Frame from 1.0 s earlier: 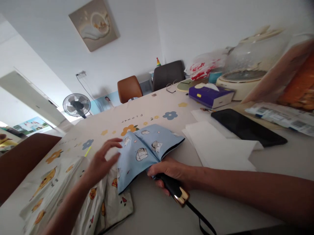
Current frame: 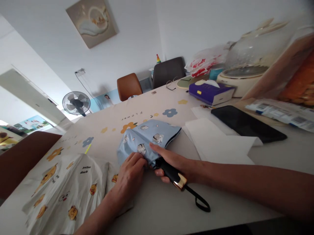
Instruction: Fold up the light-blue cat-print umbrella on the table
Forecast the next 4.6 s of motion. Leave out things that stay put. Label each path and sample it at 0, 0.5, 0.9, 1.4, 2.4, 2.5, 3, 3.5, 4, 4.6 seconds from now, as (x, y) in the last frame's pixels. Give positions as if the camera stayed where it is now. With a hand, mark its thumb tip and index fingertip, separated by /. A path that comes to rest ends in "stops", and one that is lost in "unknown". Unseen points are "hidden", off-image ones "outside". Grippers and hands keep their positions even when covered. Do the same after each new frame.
light-blue cat-print umbrella: (150, 148) (151, 142) (153, 137) (151, 140) (160, 147) (161, 147) (161, 148) (161, 146) (153, 146) (150, 146)
left hand: (141, 164)/(147, 169) (142, 165)/(146, 166) (142, 143)/(137, 133) (137, 122)/(136, 119) (139, 127)/(130, 119) (147, 123)/(144, 115) (173, 129)/(178, 131) (129, 124)/(132, 120) (115, 161)/(119, 160) (120, 159)/(115, 168)
right hand: (150, 144)/(152, 163) (151, 155)/(156, 160) (154, 161)/(158, 163) (151, 165)/(157, 167) (151, 165)/(154, 167) (150, 166)/(153, 168) (150, 166)/(154, 168) (150, 165)/(154, 167) (149, 154)/(156, 164) (150, 155)/(155, 162)

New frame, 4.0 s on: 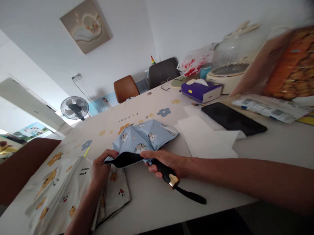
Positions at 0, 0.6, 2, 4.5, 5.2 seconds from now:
light-blue cat-print umbrella: (146, 145) (144, 145) (149, 138) (158, 143) (157, 140)
left hand: (111, 161)/(115, 160) (116, 159)/(112, 167) (140, 127)/(137, 125) unknown
right hand: (141, 152)/(148, 161) (143, 153)/(148, 160) (147, 160)/(152, 166) (146, 153)/(148, 156) (145, 154)/(148, 157)

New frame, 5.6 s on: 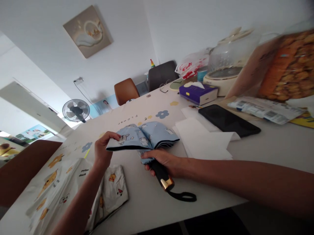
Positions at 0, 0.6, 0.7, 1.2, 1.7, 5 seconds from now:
light-blue cat-print umbrella: (149, 144) (146, 144) (145, 144) (144, 145) (144, 148) (131, 118)
left hand: (117, 140)/(119, 141) (117, 148)/(117, 151) (117, 148)/(117, 151) (111, 147)/(109, 154) (110, 154)/(112, 158) (125, 113)/(123, 114)

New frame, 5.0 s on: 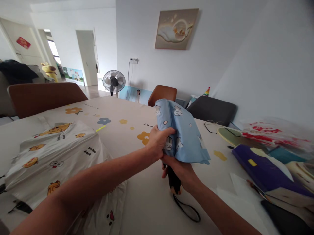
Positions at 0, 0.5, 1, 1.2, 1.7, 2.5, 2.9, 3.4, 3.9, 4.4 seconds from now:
light-blue cat-print umbrella: (177, 140) (171, 146) (167, 155) (165, 160) (172, 160) (168, 157) (168, 162) (169, 158) (162, 154) (158, 154)
left hand: (175, 130)/(170, 127) (170, 135)/(164, 136) (172, 142)/(175, 136) (187, 166)/(187, 161) (180, 145)/(179, 147) (182, 140)/(187, 136) (190, 163)/(199, 170) (188, 134)/(192, 137) (130, 148)/(131, 149) (127, 157)/(127, 159)
right hand: (162, 154)/(163, 160) (160, 155)/(159, 155) (155, 160)/(154, 165) (156, 157)/(154, 163) (155, 163)/(155, 163) (154, 162)/(155, 166) (155, 165)/(156, 167) (154, 162)/(154, 167) (152, 162)/(152, 166) (165, 149)/(156, 163)

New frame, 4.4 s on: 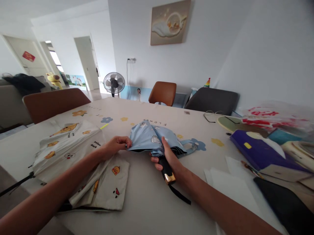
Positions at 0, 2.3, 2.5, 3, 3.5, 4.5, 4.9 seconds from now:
light-blue cat-print umbrella: (155, 142) (166, 135) (162, 138) (159, 141) (157, 144) (156, 150) (154, 144)
left hand: (128, 147)/(128, 149) (159, 123)/(156, 122) (155, 118)/(156, 121) (150, 119)/(150, 120) (146, 121)/(148, 124) (166, 139)/(171, 139) (158, 118)/(162, 117)
right hand: (161, 137)/(153, 150) (152, 156)/(158, 162) (153, 155)/(158, 160) (150, 152)/(149, 155) (148, 154)/(147, 157) stops

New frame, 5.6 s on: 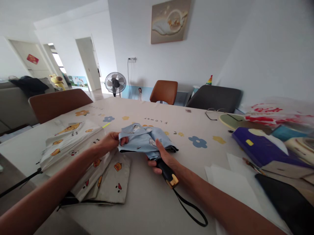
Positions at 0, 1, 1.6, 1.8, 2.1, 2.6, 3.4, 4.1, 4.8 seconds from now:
light-blue cat-print umbrella: (150, 144) (150, 141) (161, 137) (162, 138) (163, 136) (166, 131) (162, 134) (159, 144) (161, 148)
left hand: (123, 144)/(121, 146) (120, 148)/(113, 153) (150, 133)/(147, 120) (151, 117)/(146, 111) (148, 108)/(147, 110) (162, 121)/(160, 123) (158, 125)/(158, 128) (146, 126)/(143, 119) (175, 143)/(181, 142)
right hand: (154, 139)/(149, 151) (152, 145)/(154, 153) (150, 150)/(152, 155) (149, 151)/(152, 155) (159, 138)/(161, 148) (155, 145)/(160, 153) (155, 143)/(150, 139) (151, 149)/(148, 155) (152, 150)/(150, 155)

